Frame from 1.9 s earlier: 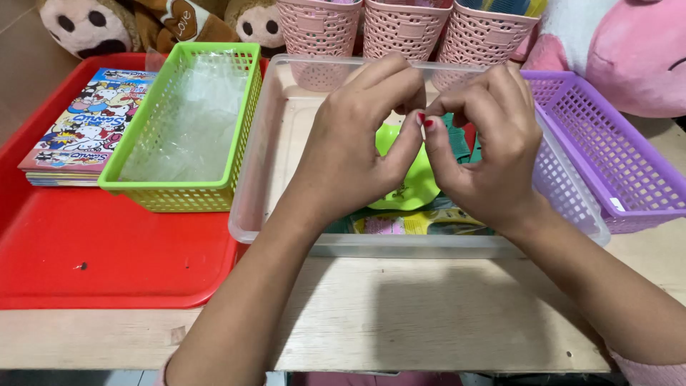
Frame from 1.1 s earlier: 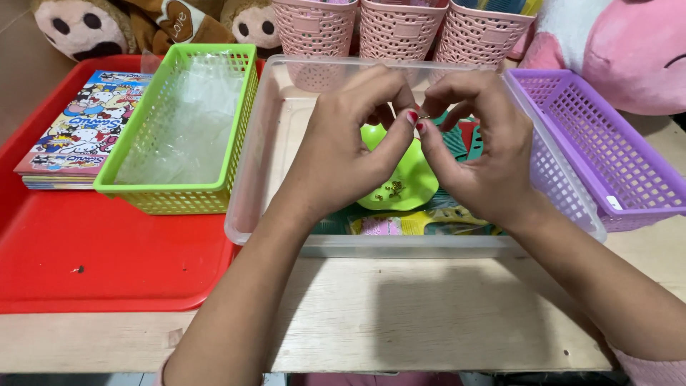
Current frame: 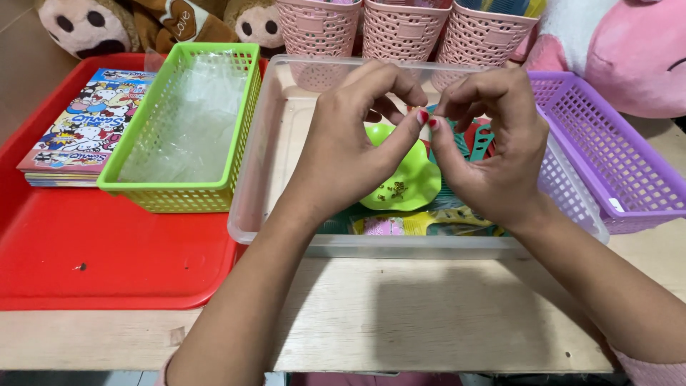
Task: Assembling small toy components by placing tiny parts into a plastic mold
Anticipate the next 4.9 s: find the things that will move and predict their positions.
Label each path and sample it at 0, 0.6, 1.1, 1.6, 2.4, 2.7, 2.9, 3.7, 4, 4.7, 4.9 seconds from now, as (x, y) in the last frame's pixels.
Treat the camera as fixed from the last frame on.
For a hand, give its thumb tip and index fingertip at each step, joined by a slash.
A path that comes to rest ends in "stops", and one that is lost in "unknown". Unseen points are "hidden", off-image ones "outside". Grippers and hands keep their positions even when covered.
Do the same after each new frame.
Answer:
tiny gold metal pin: (428, 114) (428, 119) (421, 120) (413, 122) hidden hidden hidden hidden hidden hidden hidden
left hand: (418, 111)/(419, 114) (420, 118)/(421, 124) (414, 119)/(414, 112) (400, 120)/(405, 118) (358, 159)/(354, 153) (356, 153)/(356, 152) (359, 151)/(348, 139) (364, 150)/(367, 142) (356, 147)/(365, 140) (352, 155)/(347, 114) (355, 157)/(351, 117)
right hand: (433, 111)/(460, 102) (434, 116)/(452, 107) (429, 121)/(438, 111) (427, 126)/(423, 114) (424, 133)/(419, 118) (419, 136)/(416, 121) (419, 138)/(415, 126) (406, 146)/(410, 135) (410, 155)/(406, 146) (397, 195)/(394, 188) (396, 193)/(395, 193)

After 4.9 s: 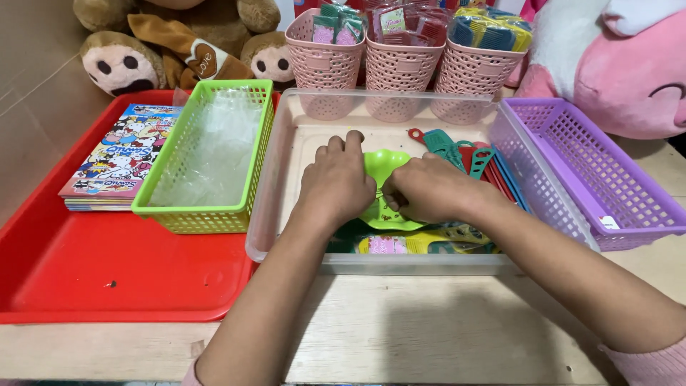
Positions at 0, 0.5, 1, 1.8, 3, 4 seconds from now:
tiny gold metal pin: hidden hidden hidden (396, 138) (396, 137) (409, 132)
left hand: (360, 179)/(356, 143) (368, 169)/(371, 140) (377, 167)/(387, 148) (393, 146)/(391, 137) (391, 144)/(393, 143) (393, 135)/(395, 132)
right hand: (400, 212)/(399, 212) (397, 203)/(393, 201) (408, 200)/(402, 198) (405, 146)/(392, 139) (402, 137)/(401, 140) (416, 137)/(412, 132)

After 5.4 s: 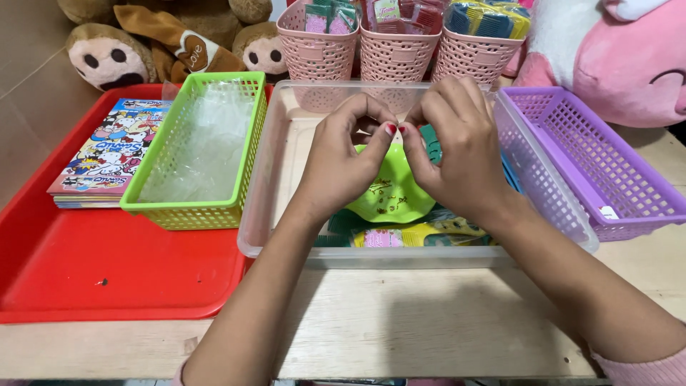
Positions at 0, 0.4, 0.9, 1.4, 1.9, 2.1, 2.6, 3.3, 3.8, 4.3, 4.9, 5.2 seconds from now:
left hand: (389, 126)/(394, 123) (391, 122)/(396, 124) (392, 124)/(390, 127) (402, 127)/(402, 125) (402, 121)/(402, 122) (405, 121)/(407, 121) (411, 121)/(403, 124) (404, 137)/(398, 136) (402, 137)/(402, 127) (396, 143)/(398, 136) (391, 141)/(394, 134) (347, 116)/(349, 72)
right hand: (403, 119)/(415, 131) (407, 125)/(418, 136) (400, 131)/(410, 130) (411, 124)/(414, 129) (412, 116)/(415, 125) (415, 120)/(414, 128) (414, 118)/(408, 123) (411, 122)/(407, 132) (408, 127)/(408, 132) (405, 131)/(405, 131) (400, 131)/(402, 133) (379, 162)/(376, 164)

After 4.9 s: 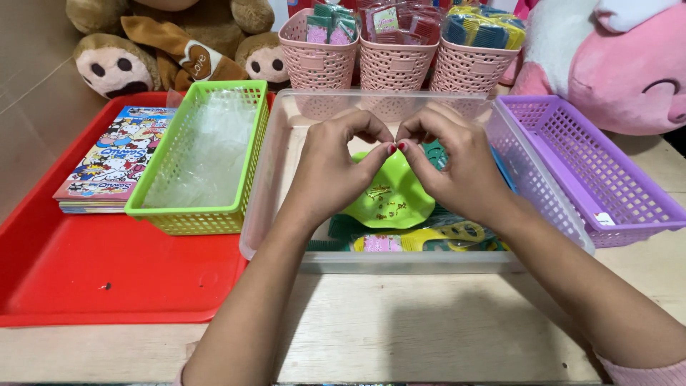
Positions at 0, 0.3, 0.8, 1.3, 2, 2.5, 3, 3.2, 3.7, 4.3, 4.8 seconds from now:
left hand: (389, 149)/(392, 142) (346, 124)/(348, 83) (308, 107)/(309, 82) (323, 114)/(323, 91) (328, 116)/(329, 92) (331, 116)/(332, 92) (333, 117)/(333, 93) (333, 116)/(333, 93) (325, 121)/(310, 83) (349, 125)/(339, 99) (396, 151)/(400, 149)
right hand: (398, 139)/(399, 141) (378, 169)/(374, 171) (373, 166)/(378, 170) (383, 199)/(385, 194) (376, 199)/(384, 195) (378, 197)/(384, 196) (378, 198)/(377, 194) (378, 199)/(381, 197) (382, 204)/(381, 202) (398, 157)/(395, 143) (408, 146)/(416, 142)

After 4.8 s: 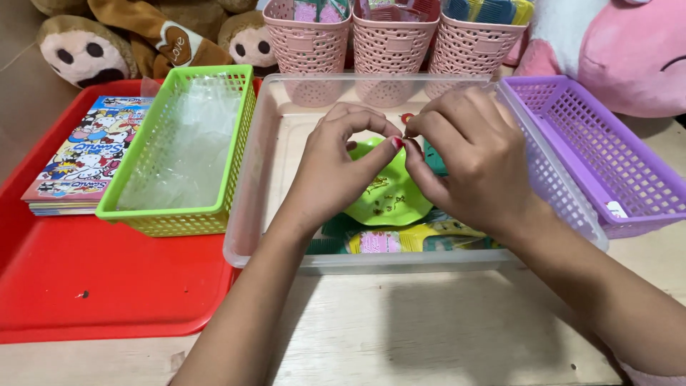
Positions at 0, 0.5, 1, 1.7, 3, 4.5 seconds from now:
tiny gold metal pin: (405, 138) (403, 137) (398, 141) (407, 154) (403, 140) (399, 152)
left hand: (396, 140)/(400, 138) (399, 140)/(401, 138) (395, 144)/(395, 143) (403, 154)/(400, 159) (400, 143)/(397, 139) (395, 151)/(405, 151)
right hand: (408, 135)/(418, 130) (405, 133)/(408, 133) (402, 139)/(404, 138) (416, 151)/(415, 149) (407, 137)/(411, 139) (404, 148)/(407, 145)

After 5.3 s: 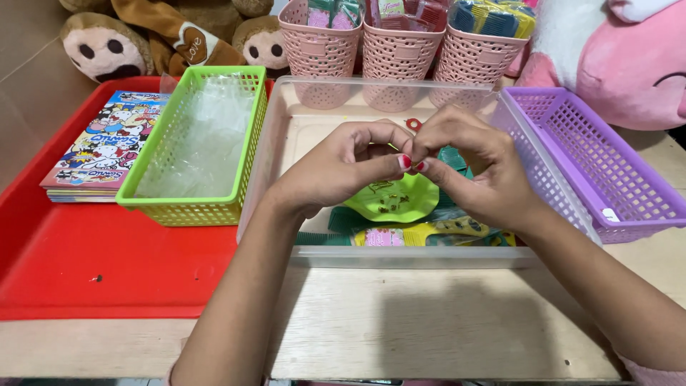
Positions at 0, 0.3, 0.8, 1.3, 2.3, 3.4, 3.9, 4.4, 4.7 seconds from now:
tiny gold metal pin: (413, 164) (415, 163) (413, 141) (415, 144) (403, 157) (408, 162) (413, 149) (432, 150) (433, 142)
left hand: (412, 164)/(416, 161) (415, 164)/(419, 163) (410, 140)/(412, 139) (411, 149)/(408, 136) (403, 152)/(404, 155) (395, 160)/(402, 161) (410, 146)/(413, 143) (429, 150)/(426, 144) (431, 150)/(423, 143)
right hand: (415, 160)/(413, 160) (418, 163)/(414, 161) (420, 138)/(417, 135) (424, 138)/(414, 136) (414, 151)/(410, 151) (419, 160)/(415, 158) (426, 151)/(423, 152) (440, 147)/(442, 146) (441, 138)/(442, 136)

